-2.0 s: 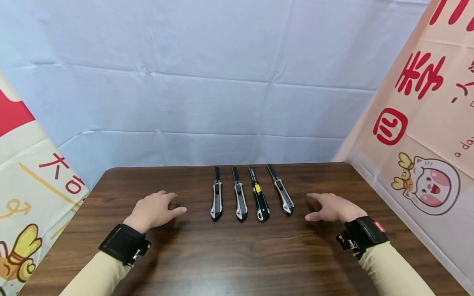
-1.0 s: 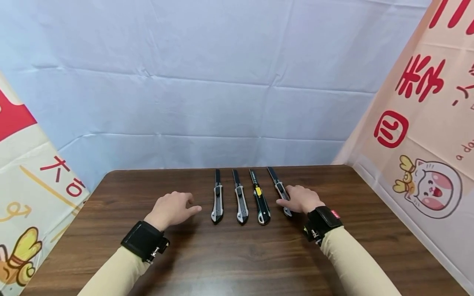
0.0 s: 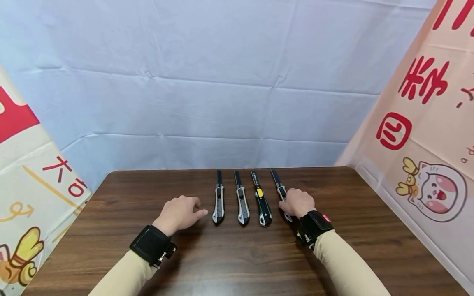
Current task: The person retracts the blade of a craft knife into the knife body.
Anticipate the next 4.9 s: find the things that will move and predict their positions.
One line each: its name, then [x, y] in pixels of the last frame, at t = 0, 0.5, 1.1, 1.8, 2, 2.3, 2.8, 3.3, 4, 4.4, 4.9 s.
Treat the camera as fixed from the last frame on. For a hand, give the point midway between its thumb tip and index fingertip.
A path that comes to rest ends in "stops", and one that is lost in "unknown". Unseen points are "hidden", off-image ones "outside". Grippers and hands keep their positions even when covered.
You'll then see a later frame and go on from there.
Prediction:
silver and black craft knife: [283, 195] [281, 201] [267, 203] [263, 209] [263, 212] [264, 215] [262, 218] [262, 224] [260, 226] [260, 229] [260, 230]
left hand: [209, 209] [217, 210] [250, 222] [265, 234] [265, 237] [266, 240] [268, 241] [267, 247] [265, 249] [265, 252] [265, 254]
right hand: [291, 204] [289, 207] [273, 208] [266, 205] [267, 198] [264, 199] [263, 201] [263, 207] [261, 210] [260, 213] [259, 216]

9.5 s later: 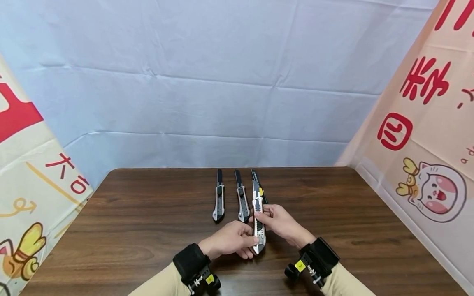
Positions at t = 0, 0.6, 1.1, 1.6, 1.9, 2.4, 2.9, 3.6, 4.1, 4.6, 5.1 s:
right hand: [259, 214] [259, 218] [257, 220] [257, 219] [258, 218] [258, 213] [257, 220] [257, 222] stops

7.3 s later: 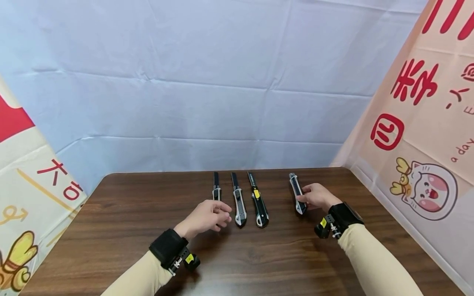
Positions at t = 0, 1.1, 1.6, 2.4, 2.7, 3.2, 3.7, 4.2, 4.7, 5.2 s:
black craft knife with yellow slider: [258, 202] [258, 202] [258, 202] [258, 202] [258, 201] [257, 202] [258, 202] [256, 203] [251, 205] [250, 210]
left hand: [234, 213] [228, 214] [229, 216] [230, 219] [231, 219] [233, 222] [236, 223] [243, 227] [260, 233] [260, 238]
right hand: [304, 195] [312, 196] [315, 196] [271, 197] [263, 198] [261, 203] [262, 201] [260, 200] [255, 202] [254, 202]

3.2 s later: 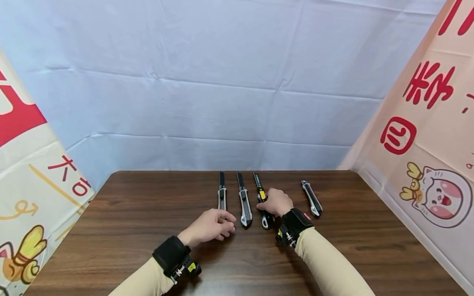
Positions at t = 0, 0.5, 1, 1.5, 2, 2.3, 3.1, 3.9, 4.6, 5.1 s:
black craft knife with yellow slider: [264, 203] [264, 204] [263, 204] [259, 206] [257, 212] [259, 213] [262, 217] stops
left hand: [239, 222] [242, 224] [249, 228] [266, 235] [266, 240] [266, 242] stops

